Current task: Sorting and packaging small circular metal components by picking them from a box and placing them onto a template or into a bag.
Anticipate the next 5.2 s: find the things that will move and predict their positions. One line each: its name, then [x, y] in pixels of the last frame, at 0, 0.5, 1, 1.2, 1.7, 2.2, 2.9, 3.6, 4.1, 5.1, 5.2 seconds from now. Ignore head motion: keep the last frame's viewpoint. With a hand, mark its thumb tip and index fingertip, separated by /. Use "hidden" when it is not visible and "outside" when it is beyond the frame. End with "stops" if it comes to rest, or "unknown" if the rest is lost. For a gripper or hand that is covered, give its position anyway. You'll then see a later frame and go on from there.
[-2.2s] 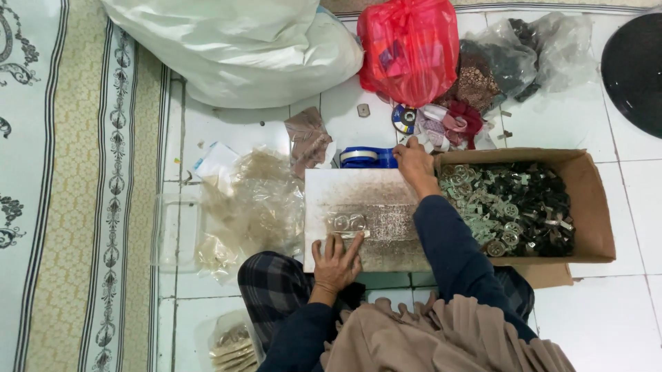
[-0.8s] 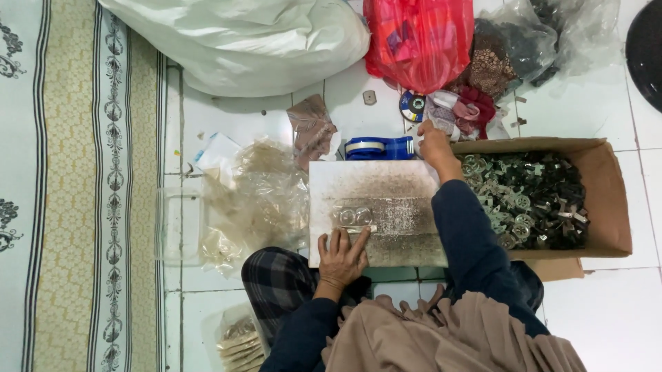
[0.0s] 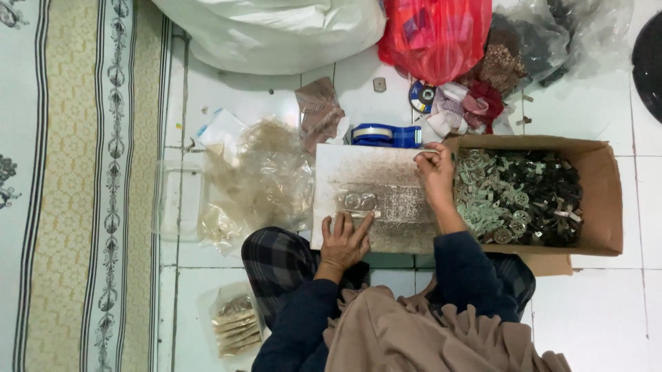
small clear packet of metal rings: [358, 204] [366, 203] [371, 200] [371, 200] [371, 190] [315, 221] [255, 279] [258, 278] [247, 286] [227, 301] [227, 301]
strip of clear tape: [427, 151] [377, 209] hidden hidden hidden hidden hidden hidden hidden hidden hidden
left hand: [366, 232]/[374, 212] [369, 236]/[367, 215] [371, 236]/[366, 217] [370, 236]/[366, 218] [366, 231]/[361, 217] [289, 250]/[275, 237] [234, 305]/[223, 300] [241, 302]/[226, 299] [238, 306]/[225, 298] [337, 137]/[328, 138] [335, 135]/[327, 136]
right hand: [419, 156]/[430, 145] [376, 214]/[381, 200] [373, 214]/[381, 187] [370, 213]/[389, 179] [373, 204]/[386, 195] [304, 253]/[314, 242] [238, 314]/[242, 315] [247, 310]/[256, 310] [244, 319]/[247, 315] [358, 198]/[360, 189] [359, 197]/[361, 188]

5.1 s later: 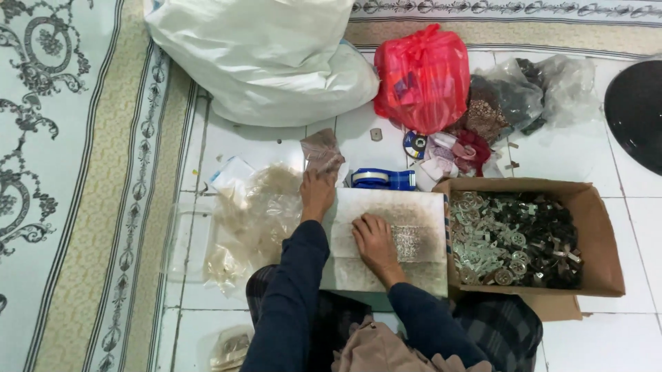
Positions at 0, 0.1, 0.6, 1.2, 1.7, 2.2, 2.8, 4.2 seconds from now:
pinkish-brown cloth rag: [322, 152] [322, 151] [323, 157] [344, 259] [342, 272] [334, 274] [322, 288] [301, 237]
left hand: [332, 175]/[326, 177] [331, 174]/[325, 176] [336, 165]/[337, 160] [328, 315]/[324, 294] [326, 282]/[330, 271] [330, 278]/[323, 257] [342, 290]/[341, 279] [298, 221]/[292, 226]
right hand: [351, 229]/[353, 221] [351, 229]/[353, 220] [351, 230]/[351, 222] [353, 244]/[347, 231] [352, 277]/[346, 275] [338, 297]/[326, 274] [335, 274]/[334, 258] [371, 281]/[371, 281]

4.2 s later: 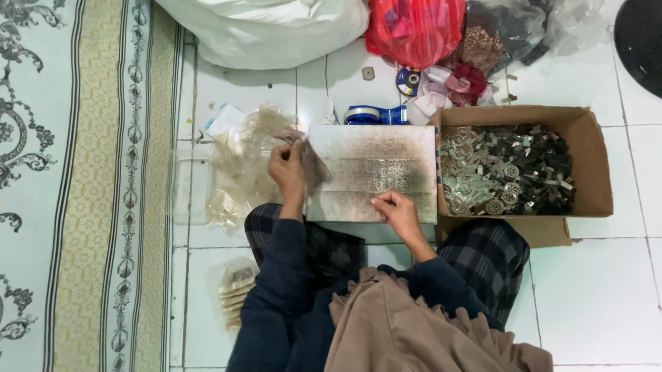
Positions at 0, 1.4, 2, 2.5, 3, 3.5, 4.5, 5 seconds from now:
pinkish-brown cloth rag: [306, 157] [305, 101] stops
left hand: [302, 145]/[297, 151] [464, 198]/[468, 192] [460, 179]/[467, 176] [459, 186]/[459, 179] [461, 186]/[460, 180] [435, 187]/[438, 191] [349, 151]/[354, 136] [359, 155]/[358, 140]
right hand: [374, 203]/[374, 204] [497, 194]/[502, 185] [493, 190]/[496, 184] [496, 174]/[495, 165] [487, 175]/[497, 171] [464, 178]/[467, 174] [369, 137]/[373, 136] [371, 131]/[374, 130]

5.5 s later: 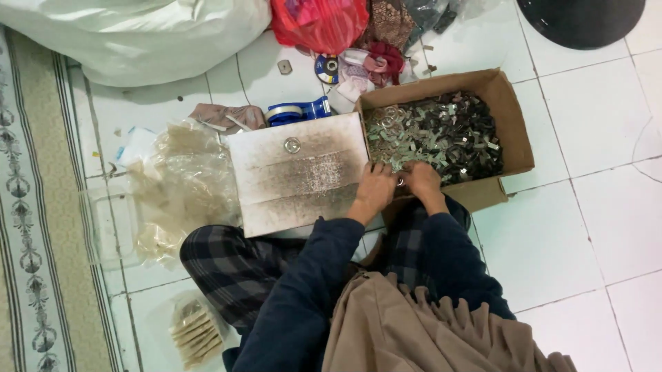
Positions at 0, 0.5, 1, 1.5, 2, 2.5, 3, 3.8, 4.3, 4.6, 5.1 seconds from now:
round silver metal piece: [400, 181] [392, 155] [299, 163] [292, 161] stops
round silver metal piece: hidden hidden hidden hidden hidden [390, 178] [320, 169] [298, 176] stops
round silver metal piece: hidden hidden hidden hidden hidden hidden hidden hidden [397, 153] [393, 161] [304, 195]
left hand: [391, 182]/[392, 177] [379, 180]/[381, 161] [295, 185]/[291, 169] [322, 180]/[319, 163] [391, 191]/[387, 185] [387, 186]/[387, 178] [301, 191]/[306, 179] [367, 182]/[368, 170] [397, 192]/[389, 180] [394, 192]/[390, 177] [305, 211]/[304, 199]
right hand: [404, 171]/[404, 168] [396, 157]/[399, 152] [299, 162]/[301, 156] [338, 155]/[339, 148] [404, 184]/[398, 179] [394, 177]/[396, 173] [326, 169]/[328, 163] [380, 152]/[383, 148] [395, 160]/[401, 149] [396, 155]/[399, 153] [310, 196]/[309, 188]

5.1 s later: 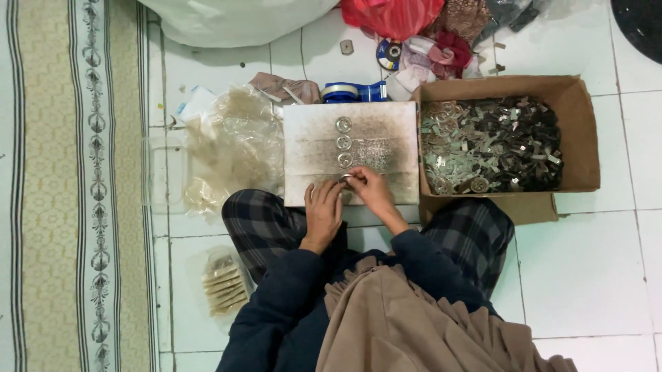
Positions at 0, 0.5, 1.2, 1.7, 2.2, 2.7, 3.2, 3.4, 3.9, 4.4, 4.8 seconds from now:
round silver metal piece: hidden hidden hidden [431, 172] [426, 165] [346, 193] [343, 191] stops
round silver metal piece: hidden hidden hidden hidden hidden hidden hidden hidden hidden [421, 133] [356, 129]
left hand: [344, 194]/[345, 182] [372, 192]/[368, 175] [435, 196]/[425, 192] [424, 199]/[432, 184] [400, 207]/[408, 199] [336, 208]/[341, 194] [345, 201]/[351, 189] [396, 184]/[403, 171] [424, 173]/[420, 169] [390, 151]/[399, 137] [342, 145]/[347, 129]
right hand: [350, 180]/[351, 173] [381, 163]/[385, 158] [438, 185]/[427, 177] [433, 173]/[433, 169] [433, 167]/[435, 162] [351, 194]/[353, 189] [365, 183]/[367, 174] [424, 160]/[424, 154] [429, 161]/[428, 151] [427, 132]/[422, 127] [357, 126]/[354, 119]

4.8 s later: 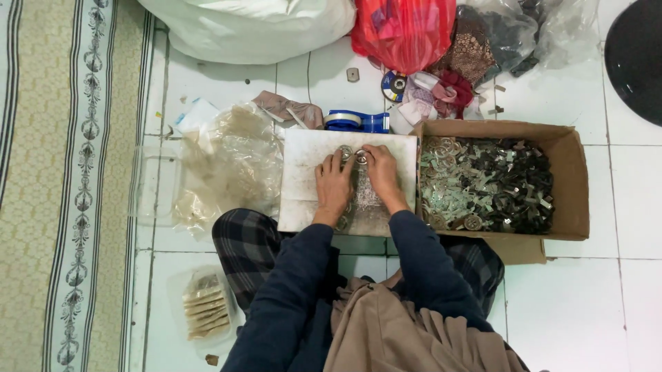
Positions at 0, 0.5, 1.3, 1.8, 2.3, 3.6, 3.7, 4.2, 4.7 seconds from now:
round silver metal piece: hidden hidden hidden [416, 182] [363, 172] stops
round silver metal piece: hidden hidden hidden hidden hidden [440, 199] [438, 202] [427, 209] [376, 192]
left hand: [348, 172]/[354, 157] [386, 174]/[389, 160] [426, 188]/[427, 174] [413, 183]/[416, 173] [358, 178]/[359, 167] [439, 200]/[438, 197] [438, 201]/[434, 198] [423, 207]/[422, 201] [375, 193]/[374, 189]
right hand: [364, 155]/[361, 148] [421, 157]/[419, 149] [427, 176]/[432, 173] [424, 181]/[420, 179] [365, 173]/[366, 165] [446, 203]/[447, 199] [446, 204]/[447, 199] [447, 205]/[449, 201] [384, 193]/[391, 189]

